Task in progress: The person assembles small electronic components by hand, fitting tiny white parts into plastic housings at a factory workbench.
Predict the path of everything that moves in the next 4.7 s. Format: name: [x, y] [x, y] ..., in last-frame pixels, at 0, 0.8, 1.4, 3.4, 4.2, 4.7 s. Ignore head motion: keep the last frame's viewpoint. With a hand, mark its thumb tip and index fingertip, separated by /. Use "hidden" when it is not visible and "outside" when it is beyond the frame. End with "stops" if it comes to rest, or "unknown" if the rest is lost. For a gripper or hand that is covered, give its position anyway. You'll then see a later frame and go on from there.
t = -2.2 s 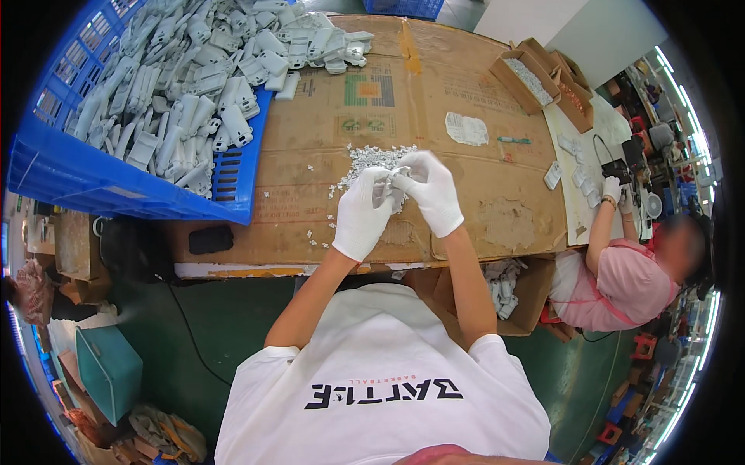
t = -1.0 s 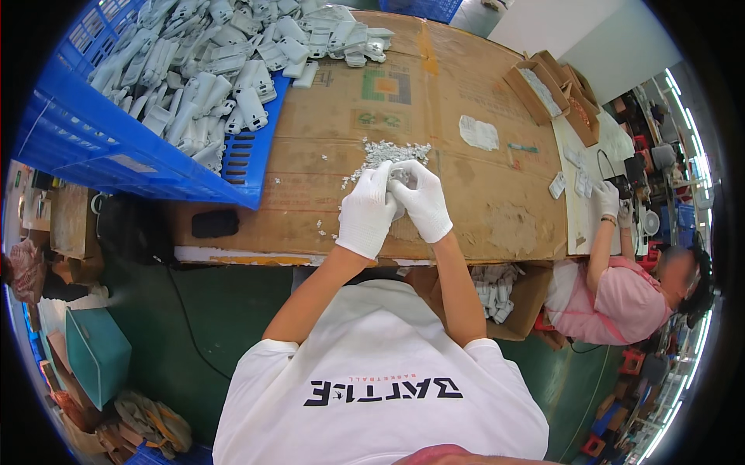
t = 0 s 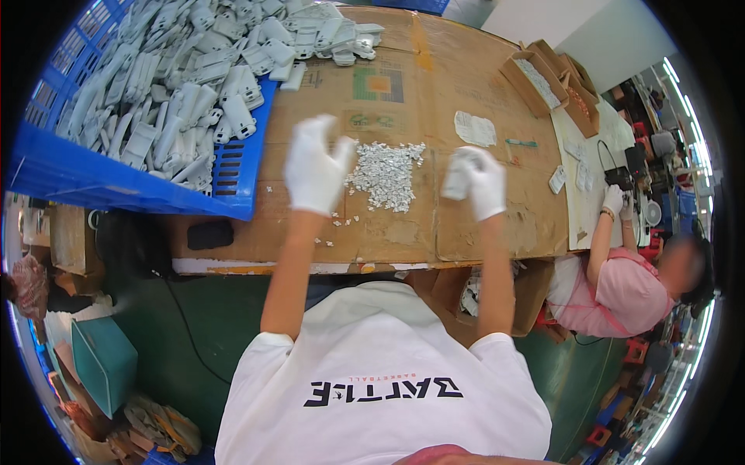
white plastic housing: [458, 176] [520, 189] [516, 194] [569, 191] stops
white plastic housing: [237, 117] [267, 108] [315, 131] [377, 199] [376, 199] [385, 210]
left hand: [345, 146]/[329, 124] [253, 118]/[252, 106] [293, 133]/[297, 124] [380, 202]/[375, 177] [376, 195]/[377, 175] [379, 204]/[382, 183]
right hand: [464, 165]/[460, 155] [519, 182]/[518, 163] [512, 192]/[508, 167] [381, 188]/[385, 172] [381, 191]/[377, 175] [389, 200]/[384, 187]

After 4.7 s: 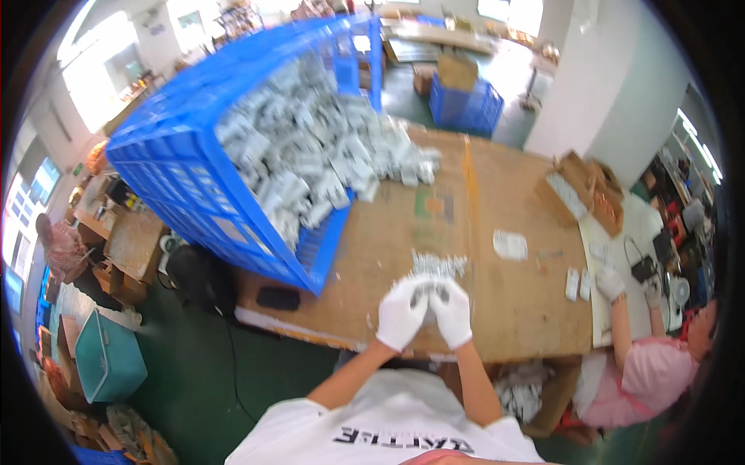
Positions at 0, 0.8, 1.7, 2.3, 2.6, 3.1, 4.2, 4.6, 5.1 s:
white plastic housing: [427, 300] [426, 291] [559, 278] stops
white plastic housing: hidden hidden hidden hidden [360, 236] [383, 257] [425, 283] stops
left hand: [423, 296]/[427, 279] [423, 293]/[426, 275] [324, 213]/[313, 203] [342, 218]/[333, 213] [347, 228]/[356, 206] [377, 259]/[377, 238] [420, 288]/[417, 257] [426, 284]/[421, 263] [426, 284]/[426, 265]
right hand: [432, 294]/[428, 283] [428, 285]/[425, 281] [560, 269]/[563, 272] [564, 266]/[565, 264] [523, 264]/[523, 256] [461, 275]/[461, 274] [463, 267]/[461, 263] [430, 276]/[434, 272] [430, 274]/[434, 268]

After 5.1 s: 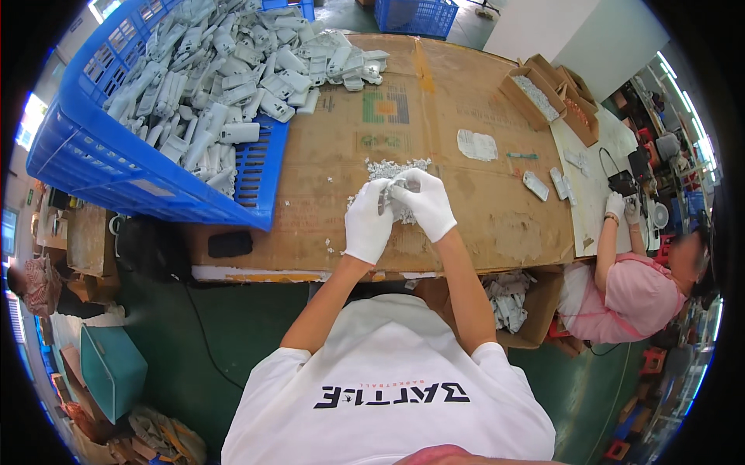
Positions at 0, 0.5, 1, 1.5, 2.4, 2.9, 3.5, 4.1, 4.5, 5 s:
white plastic housing: [392, 199] [387, 203] [384, 203] [385, 203] [388, 202] [395, 206] [414, 196] [406, 197] [553, 182] [552, 192]
left hand: [389, 201]/[386, 181] [381, 198]/[378, 189] [377, 197]/[374, 191] [380, 204]/[381, 184] [384, 209]/[389, 185] [385, 203]/[386, 178] [405, 200]/[406, 176] [406, 198]/[402, 173] [301, 136]/[285, 116] [283, 100]/[274, 107]
right hand: [392, 190]/[395, 183] [394, 198]/[390, 181] [388, 199]/[381, 189] [389, 200]/[382, 189] [388, 197]/[387, 197] [401, 228]/[410, 203] [412, 219]/[412, 193] [401, 222]/[411, 191] [542, 183]/[546, 179] [436, 198]/[436, 193]

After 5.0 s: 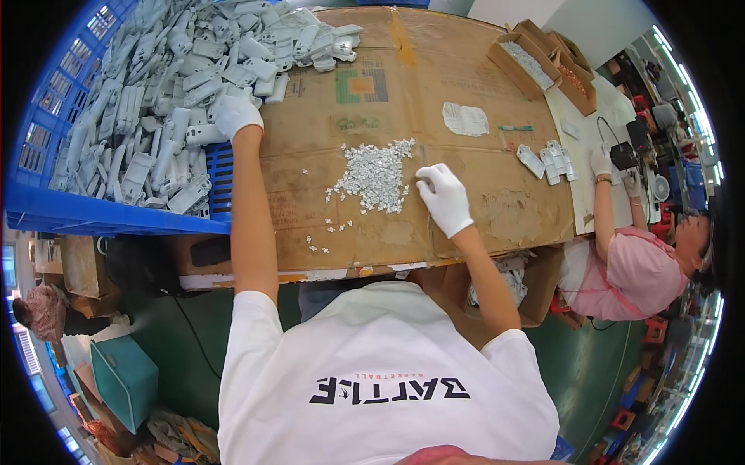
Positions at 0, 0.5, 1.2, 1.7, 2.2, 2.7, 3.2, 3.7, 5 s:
white plastic housing: hidden hidden [312, 127] [364, 154] [371, 171] [367, 175] [365, 180] [366, 185] [546, 157]
left hand: [251, 92]/[243, 101] [250, 101]/[246, 102] [308, 109]/[316, 109] [357, 162]/[341, 127] [369, 172]/[368, 152] [364, 171]/[363, 163] [362, 177]/[359, 169] [365, 185]/[361, 173] [199, 317]/[191, 307]
right hand: [423, 183]/[423, 178] [411, 199]/[406, 197] [411, 166]/[411, 161] [376, 152]/[378, 145] [376, 157]/[379, 144] [373, 170]/[367, 159] [372, 175]/[370, 168] [372, 179]/[371, 170] [533, 148]/[533, 154]

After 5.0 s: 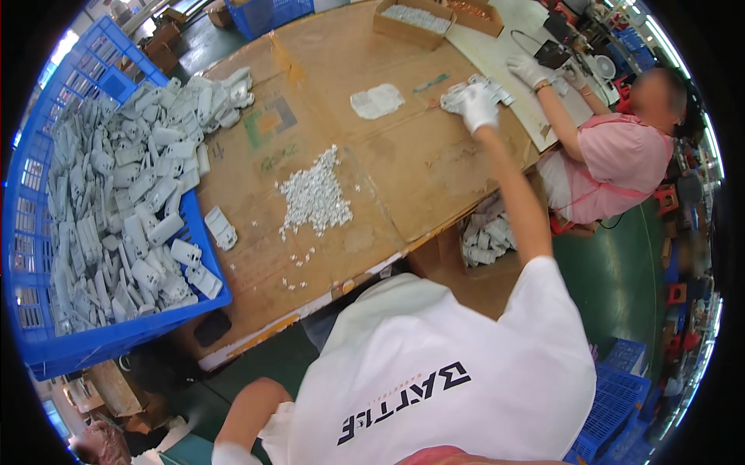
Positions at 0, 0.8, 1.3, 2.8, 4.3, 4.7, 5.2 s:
white plastic housing: [220, 228] [220, 228] [220, 228] [250, 168] [238, 177] [240, 182] [241, 185]
left hand: [219, 386]/[208, 380] outside [243, 282]/[250, 270] [258, 171]/[246, 155] [249, 170]/[240, 162] [249, 170]/[248, 167] [249, 173]/[244, 169]
right hand: [461, 90]/[465, 95] [374, 191]/[366, 191] [375, 191]/[374, 191] [264, 157]/[264, 153] [252, 162]/[239, 157] [249, 169]/[245, 162] [248, 171]/[241, 164]

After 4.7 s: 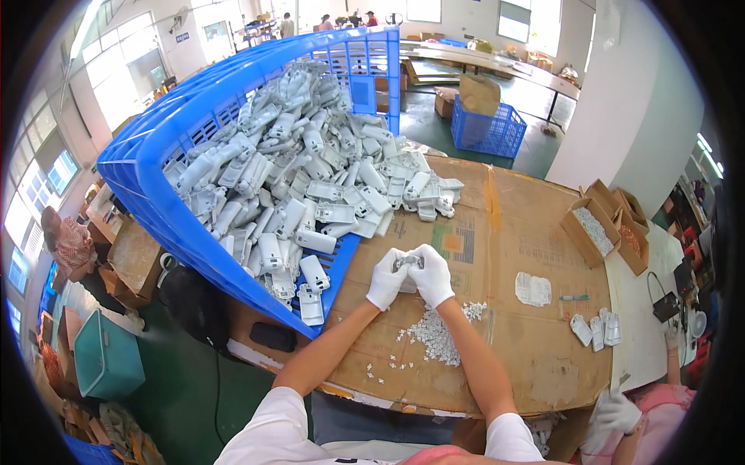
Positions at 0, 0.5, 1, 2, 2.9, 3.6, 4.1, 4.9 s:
white plastic housing: [407, 272] [407, 275] [413, 268] [409, 275] [595, 322] stops
white plastic housing: [314, 273] [314, 273] [314, 273] [314, 273] hidden [405, 264] [410, 267] [416, 268]
left hand: [408, 264]/[409, 261] [406, 266]/[405, 260] [413, 270]/[409, 252] [415, 271]/[412, 256] [325, 266]/[326, 258] [410, 244]/[408, 233] [414, 245]/[416, 234] [414, 251]/[420, 241]
right hand: [410, 264]/[412, 257] [409, 265]/[409, 256] [415, 259]/[414, 252] [418, 261]/[416, 254] [544, 283]/[542, 280] [479, 315]/[481, 315] [467, 286]/[470, 285] [418, 256]/[427, 237]

